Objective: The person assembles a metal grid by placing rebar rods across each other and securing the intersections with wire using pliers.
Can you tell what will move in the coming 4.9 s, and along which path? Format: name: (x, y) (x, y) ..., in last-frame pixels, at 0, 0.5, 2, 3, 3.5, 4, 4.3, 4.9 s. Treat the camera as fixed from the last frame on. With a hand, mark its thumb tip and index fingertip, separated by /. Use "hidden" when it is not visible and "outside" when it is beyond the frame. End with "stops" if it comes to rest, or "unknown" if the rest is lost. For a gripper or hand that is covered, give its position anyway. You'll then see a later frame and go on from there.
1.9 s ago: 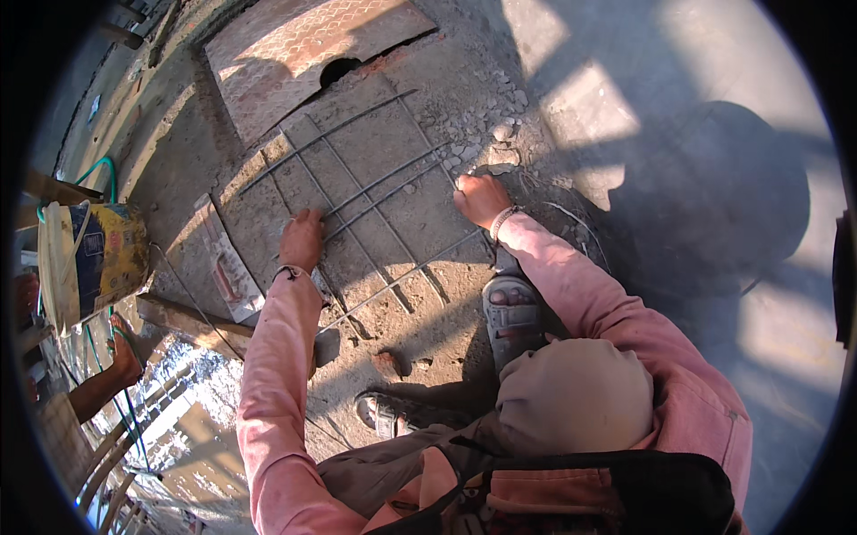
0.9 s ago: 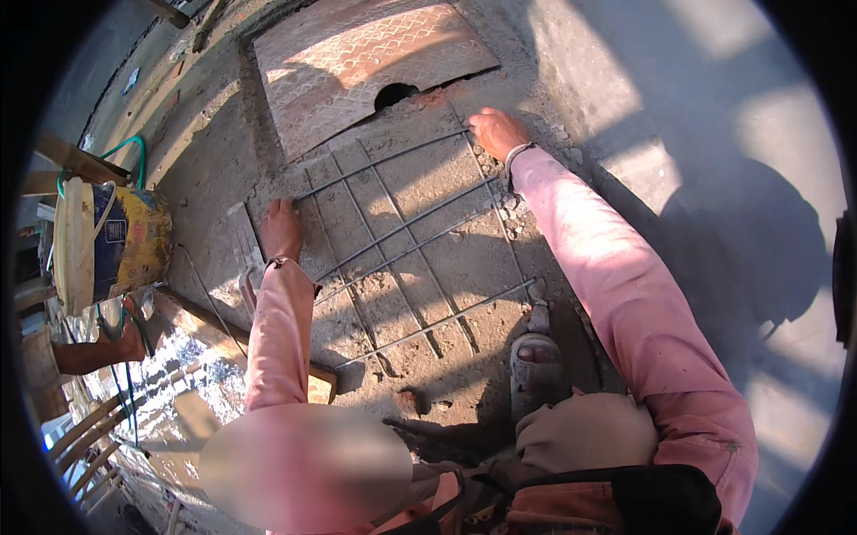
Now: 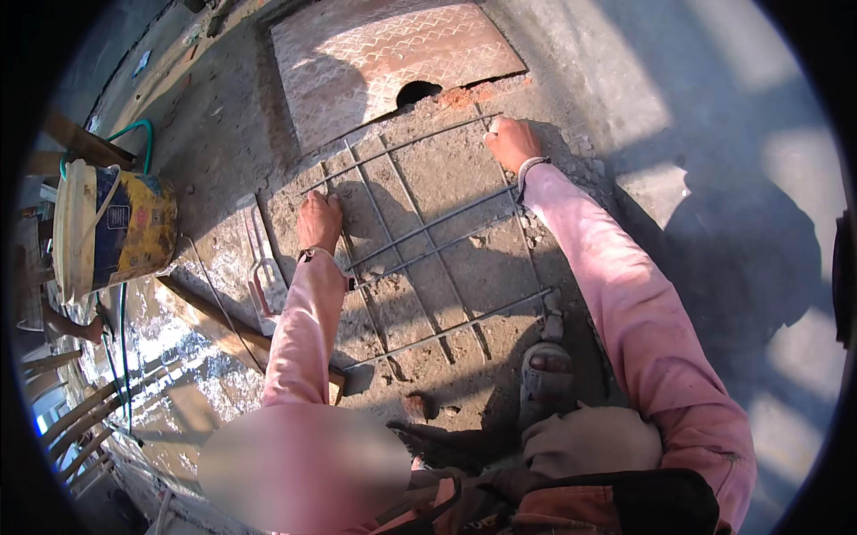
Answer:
thin steel rebar rod: (450, 329) (450, 329) (450, 329) (450, 329) (450, 329) (450, 329) (450, 329) (479, 324)
thin steel rebar rod: (514, 202) (516, 201) (518, 204) (518, 213) (519, 219) (524, 221) (525, 228) (531, 237)
left hand: (333, 195)/(322, 202) (316, 201)/(307, 206) (300, 195)/(294, 188) (381, 290)/(377, 275) (382, 271)/(380, 265) (392, 267)/(397, 254) (391, 269)/(394, 257) (433, 333)/(429, 325)
right hand: (488, 136)/(495, 132) (490, 135)/(497, 132) (494, 111)/(494, 104) (529, 258)/(537, 254) (533, 258)/(539, 255) (538, 260)/(546, 259) (538, 259)/(546, 258) (541, 274)/(548, 271)

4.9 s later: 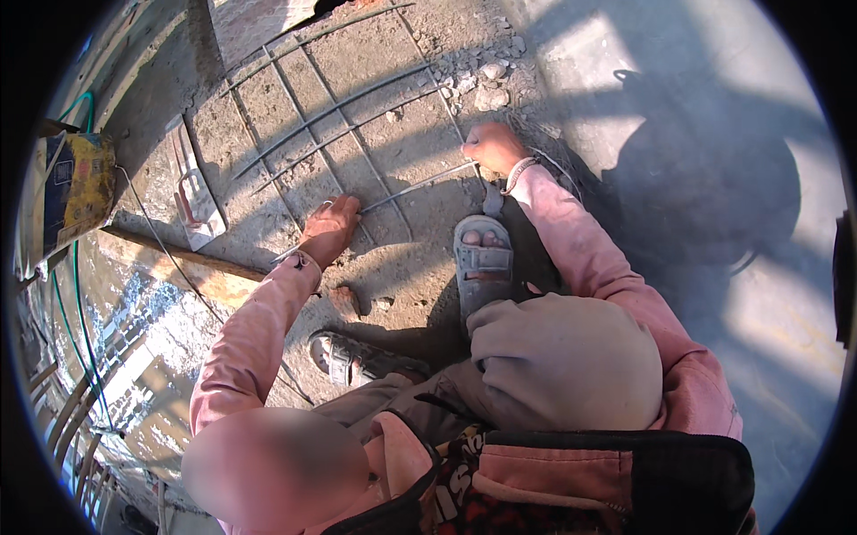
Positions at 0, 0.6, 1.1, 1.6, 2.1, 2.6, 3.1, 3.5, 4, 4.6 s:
thin steel rebar rod: (398, 194) (386, 202) (381, 207) (386, 207) (394, 203) (397, 207) (402, 207) (402, 205) (403, 204) (391, 216)
thin steel rebar rod: (355, 134) (355, 134) (355, 134) (355, 134) (355, 134) (355, 134) (354, 131) (376, 126) (378, 123) (375, 118)
left hand: (357, 219)/(352, 211) (326, 206)/(323, 202) (299, 255)/(298, 247) (317, 253)/(313, 239) (321, 253)/(316, 239) (321, 253)/(317, 239) (322, 254)/(318, 243) (322, 254)/(318, 243) (327, 252)/(318, 243) (295, 205)/(291, 211)
right hand: (467, 150)/(476, 149) (474, 144)/(482, 142) (475, 143)/(483, 141) (482, 152)/(485, 148) (496, 182)/(497, 163) (536, 238)/(537, 234) (371, 166)/(382, 156) (392, 158)/(395, 148) (381, 160)/(391, 150) (353, 189)/(360, 180)

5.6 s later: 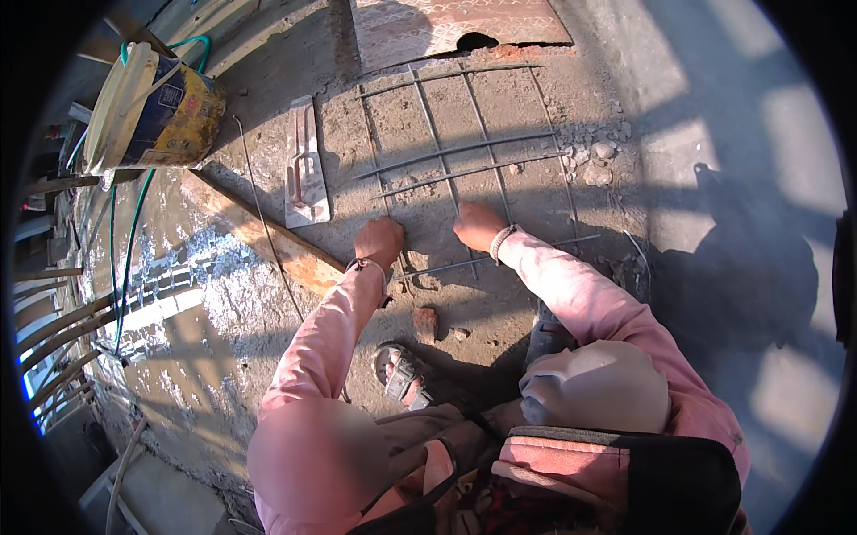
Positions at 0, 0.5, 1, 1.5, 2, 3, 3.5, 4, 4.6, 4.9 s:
left hand: (390, 227)/(386, 231) (391, 230)/(387, 236) (394, 231)/(387, 237) (395, 233)/(386, 241) (394, 236)/(387, 241) (389, 237)/(375, 247) (377, 259)/(379, 251) (396, 288)/(396, 277) (387, 286)/(387, 279) (389, 285)/(387, 276)
right hand: (461, 226)/(465, 220) (466, 219)/(471, 216) (487, 77)/(484, 76) (471, 73)/(471, 74) (473, 71)/(474, 69) (487, 77)/(483, 72) (600, 221)/(593, 211) (602, 239)/(596, 229) (591, 241)/(587, 235) (590, 239)/(585, 233)

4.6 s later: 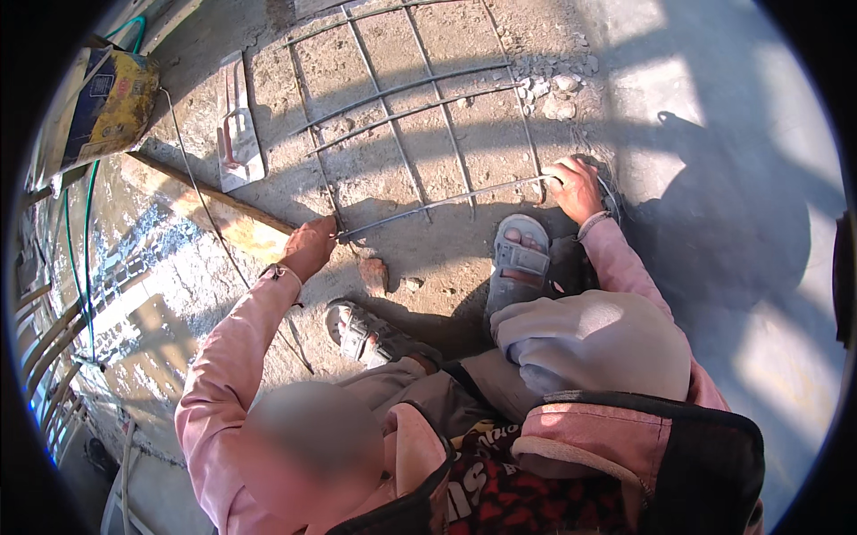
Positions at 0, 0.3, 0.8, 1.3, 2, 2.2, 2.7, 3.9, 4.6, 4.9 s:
thin steel rebar rod: (414, 111) (414, 111) (414, 111) (414, 111) (414, 111) (414, 111) (414, 111) (410, 100) (404, 134) (413, 136)
thin steel rebar rod: (449, 199) (445, 201) (409, 97) (407, 106) (437, 199) (445, 203) stops
left hand: (332, 240)/(331, 232) (334, 239)/(331, 228) (294, 142)/(291, 137) (317, 152)/(319, 145) (351, 231)/(350, 224) (353, 236)/(355, 229) (352, 236)/(353, 231) (314, 138)/(314, 135) (307, 175)/(303, 168) (290, 140)/(287, 130)
right hand: (553, 180)/(548, 173) (552, 178)/(546, 171) (530, 75)/(522, 70) (494, 96)/(487, 90) (509, 181)/(508, 178) (534, 181)/(528, 174) (559, 174)/(547, 164) (503, 86)/(496, 80) (497, 108)/(491, 106) (499, 72)/(493, 67)

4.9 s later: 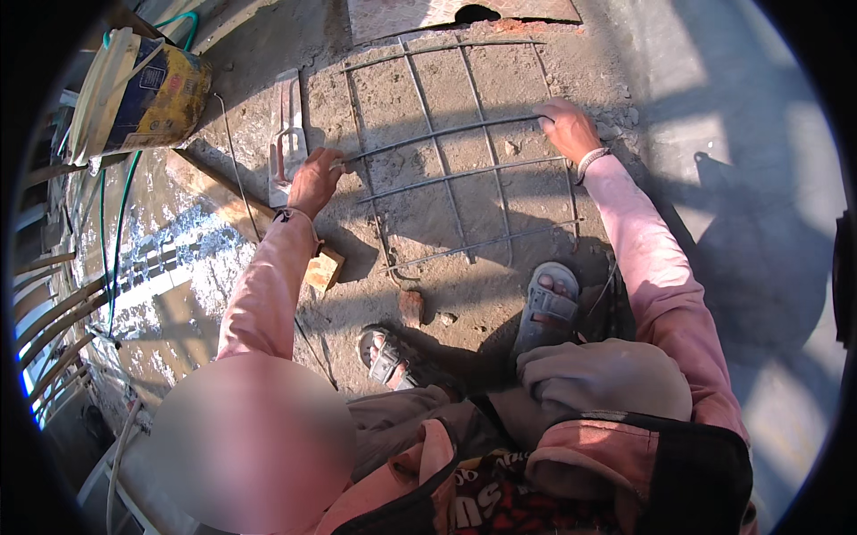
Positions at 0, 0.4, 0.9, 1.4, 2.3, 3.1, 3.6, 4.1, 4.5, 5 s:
thin steel rebar rod: (450, 130) (446, 121) (444, 112) (448, 106) stops
thin binding wire piece: hidden hidden hidden hidden hidden hidden hidden (618, 251) (618, 239) (595, 239)
left hand: (342, 166)/(339, 156) (344, 150)/(341, 146) (347, 138)/(343, 135) (364, 205)/(363, 193) (363, 211)/(363, 203) (449, 243)/(450, 238) (520, 279)/(554, 220) (338, 339)/(336, 337) (354, 343)/(363, 336) (471, 304)/(474, 289)
right hand: (545, 121)/(540, 115) (547, 110)/(536, 106) (545, 102)/(538, 99) (552, 160)/(547, 153) (572, 180)/(563, 170) (662, 189)/(660, 185) (532, 272)/(534, 258) (627, 228)/(630, 224) (610, 236)/(614, 236) (597, 241)/(596, 239)

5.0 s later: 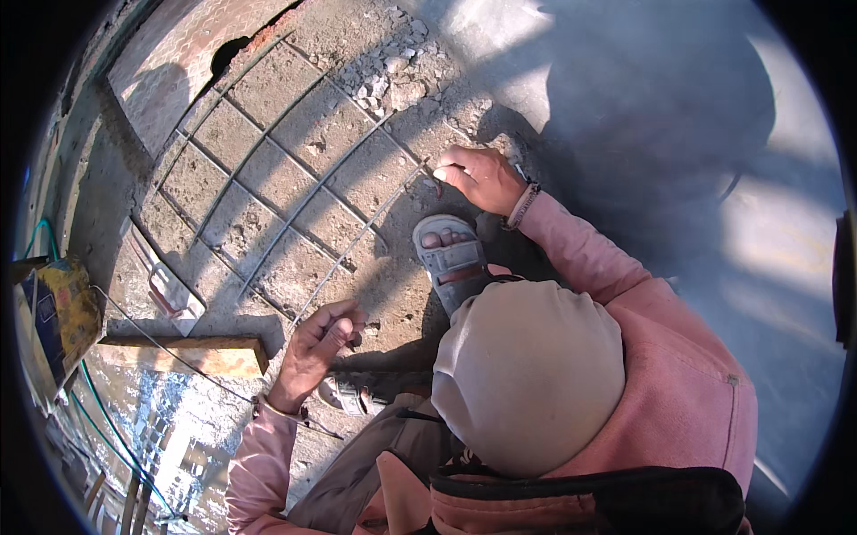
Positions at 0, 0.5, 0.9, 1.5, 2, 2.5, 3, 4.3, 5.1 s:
thin steel rebar rod: (354, 245) (354, 245) (354, 245) (354, 245) (354, 245) (354, 245) (354, 245) (344, 261) (360, 265)
thin binding wire piece: (439, 174) (375, 282) (371, 254) (274, 267) (288, 273) (364, 311) (368, 311) (464, 162) (466, 178)
left hand: (351, 324)/(355, 302) (292, 276)/(300, 261) (246, 250)/(263, 242) (278, 281)/(254, 245) (310, 277)/(263, 223) (365, 316)/(365, 306) (347, 332)/(351, 316) (409, 178)/(401, 171) (431, 198)/(428, 191)
right hand: (447, 173)/(448, 170) (384, 299)/(385, 305) (390, 220)/(376, 239) (287, 261)/(280, 263) (290, 264)/(282, 271) (372, 307)/(369, 314) (382, 311)/(383, 310) (486, 161)/(485, 159) (482, 180)/(484, 182)

